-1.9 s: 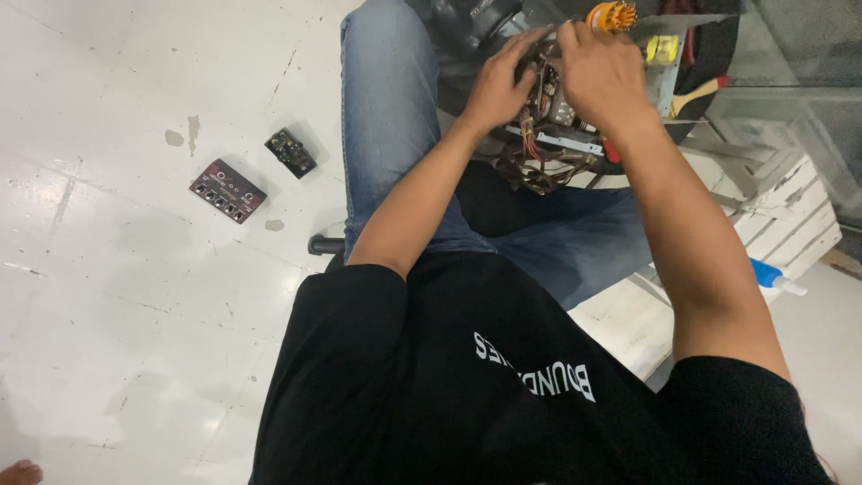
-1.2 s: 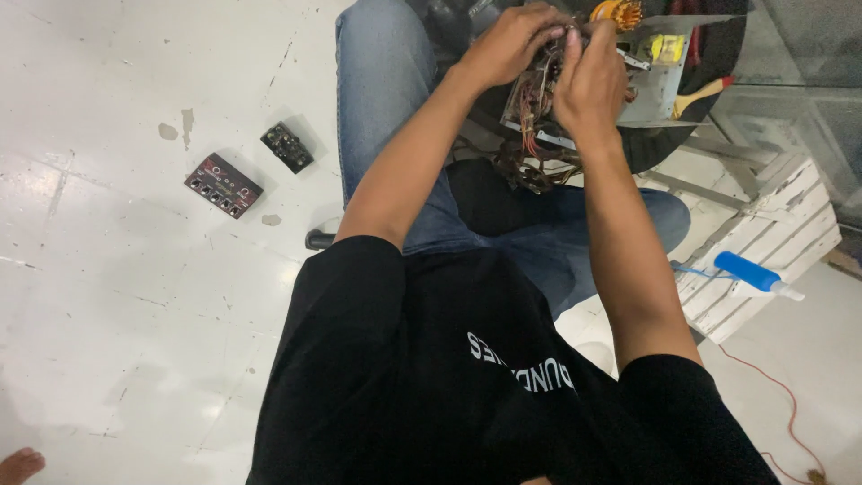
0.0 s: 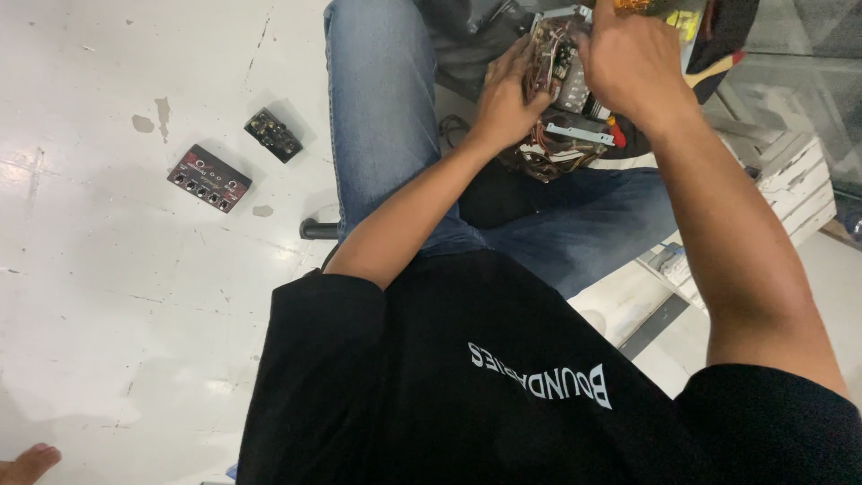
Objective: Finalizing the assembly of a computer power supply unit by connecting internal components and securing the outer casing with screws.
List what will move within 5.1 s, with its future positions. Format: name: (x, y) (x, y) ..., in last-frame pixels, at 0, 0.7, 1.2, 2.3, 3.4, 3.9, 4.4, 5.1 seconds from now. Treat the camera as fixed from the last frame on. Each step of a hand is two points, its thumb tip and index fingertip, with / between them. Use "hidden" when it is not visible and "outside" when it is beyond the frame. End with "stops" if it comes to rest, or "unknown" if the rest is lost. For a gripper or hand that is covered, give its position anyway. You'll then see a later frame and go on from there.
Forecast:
open metal power supply unit with wires: (568, 78) (560, 75) (568, 79) (604, 109) (607, 122) (600, 96) (607, 104) (599, 99)
screwdriver with dark handle and red collar: hidden (572, 66) (610, 123) hidden (613, 172) (597, 163) stops
left hand: (546, 92)/(533, 38) (543, 79)/(520, 28) (515, 81)/(505, 49) (533, 138)/(557, 109) (561, 155)/(569, 113) (551, 123)/(549, 71) (560, 133)/(560, 76) (532, 101)/(557, 70)
right hand: (578, 37)/(604, 15) (571, 75)/(572, 55) (608, 136)/(604, 114) (568, 164)/(596, 158) (615, 181)/(610, 156) (591, 162)/(604, 152) stops

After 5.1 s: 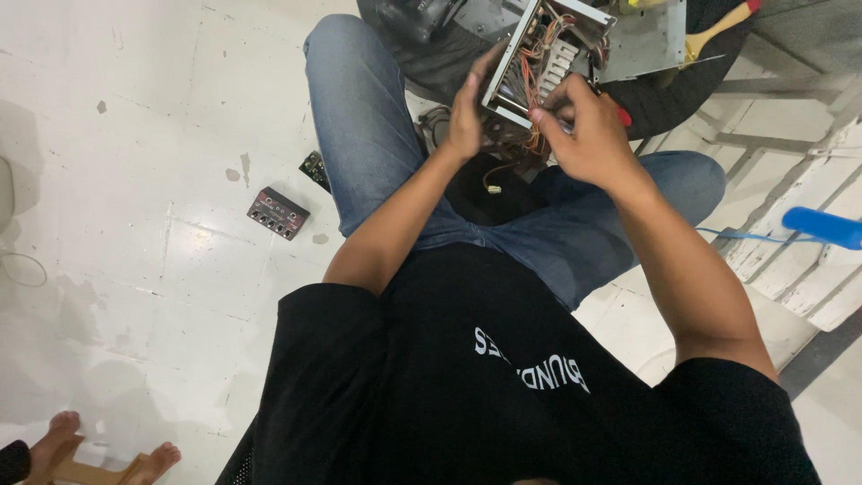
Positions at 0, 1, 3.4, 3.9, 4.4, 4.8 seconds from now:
screwdriver with dark handle and red collar: (545, 117) (523, 97) (523, 106) (516, 103) (524, 99) (530, 101)
left hand: (471, 75)/(502, 46) outside unknown
right hand: (534, 112)/(548, 108) (531, 79)/(547, 76) (548, 97)/(557, 125) (535, 99)/(557, 115) (523, 105)/(560, 109) (541, 97)/(552, 91)

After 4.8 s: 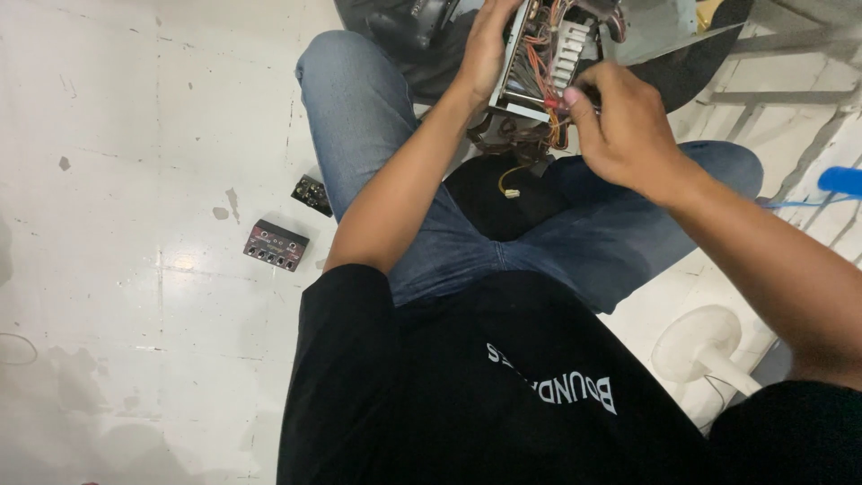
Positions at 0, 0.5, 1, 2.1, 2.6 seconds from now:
right hand: (571, 99)/(580, 90) (584, 78)/(611, 132) (547, 110)/(597, 116) (566, 109)/(588, 99) (560, 114)/(582, 109)

